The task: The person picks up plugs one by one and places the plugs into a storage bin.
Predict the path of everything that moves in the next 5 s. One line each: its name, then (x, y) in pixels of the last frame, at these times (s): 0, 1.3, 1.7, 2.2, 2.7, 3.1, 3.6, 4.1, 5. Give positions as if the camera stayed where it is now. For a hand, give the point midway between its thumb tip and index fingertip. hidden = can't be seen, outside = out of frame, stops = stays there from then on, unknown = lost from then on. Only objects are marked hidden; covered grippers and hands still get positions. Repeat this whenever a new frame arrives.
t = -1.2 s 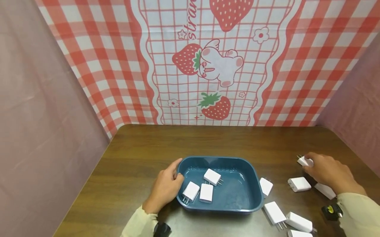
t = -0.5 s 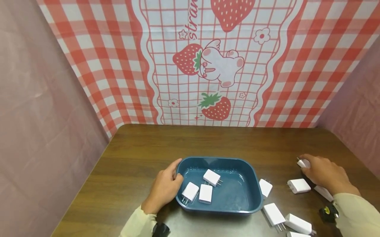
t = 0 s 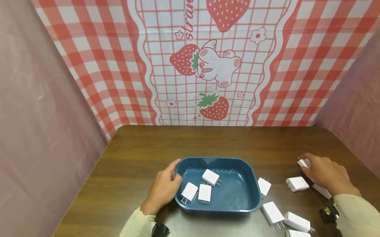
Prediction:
white charger plug: (304, 163) (304, 162) (300, 163) (294, 165) (290, 164) (288, 159) (272, 161) (252, 171) (229, 183)
right hand: (304, 163) (304, 160) (300, 161) (295, 163) (293, 162) (291, 159) (275, 162) (253, 172) (230, 189)

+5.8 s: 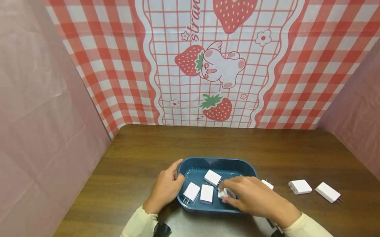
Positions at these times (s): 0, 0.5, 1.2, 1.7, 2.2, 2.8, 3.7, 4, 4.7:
white charger plug: (224, 194) (225, 199) stops
white charger plug: (328, 192) (328, 192) (328, 192) (328, 192) (328, 192) (328, 192) (323, 190) (323, 190) (321, 187)
right hand: (224, 196) (224, 195) (246, 185) (272, 183) (298, 183) (314, 185) (319, 187) (317, 188) (315, 180)

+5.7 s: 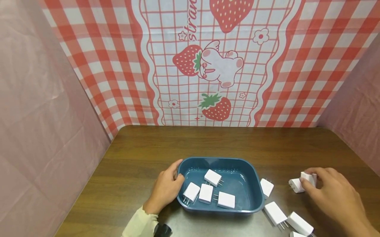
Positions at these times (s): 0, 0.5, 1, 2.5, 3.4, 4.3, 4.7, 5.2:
white charger plug: (308, 180) (301, 178) (289, 176) (235, 175) (230, 178) stops
right hand: (306, 176) (298, 176) (288, 176) (235, 176) (254, 172) (278, 179) (287, 186) (299, 189)

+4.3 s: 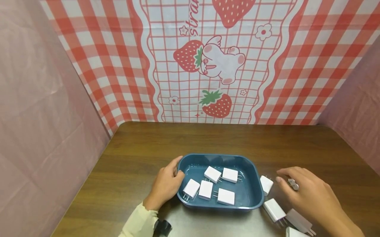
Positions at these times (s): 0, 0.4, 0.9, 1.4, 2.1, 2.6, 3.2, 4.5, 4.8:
white charger plug: (293, 184) (293, 184) (293, 184) (293, 184) (299, 181) (299, 181) (302, 184) (302, 179) (299, 179)
right hand: (278, 177) (288, 184) (299, 187) (302, 183) (300, 182) (302, 182) (304, 182) (299, 176) (297, 176)

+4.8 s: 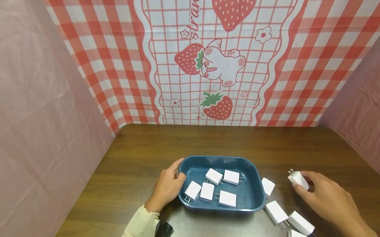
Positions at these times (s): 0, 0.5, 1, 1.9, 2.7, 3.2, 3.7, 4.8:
white charger plug: (299, 180) (294, 177) (281, 175) (235, 178) (211, 171) (207, 167) (194, 170) (199, 174)
right hand: (298, 178) (294, 175) (280, 173) (237, 178) (211, 171) (210, 170) (199, 169) (208, 166)

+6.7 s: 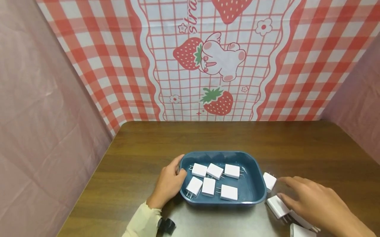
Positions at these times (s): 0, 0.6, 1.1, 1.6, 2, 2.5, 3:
white charger plug: (300, 219) (300, 219) (299, 213) (300, 214) (300, 213) (301, 211) (301, 201)
right hand: (279, 190) (290, 205) (294, 213) (296, 217) (298, 216) (300, 213) (298, 198)

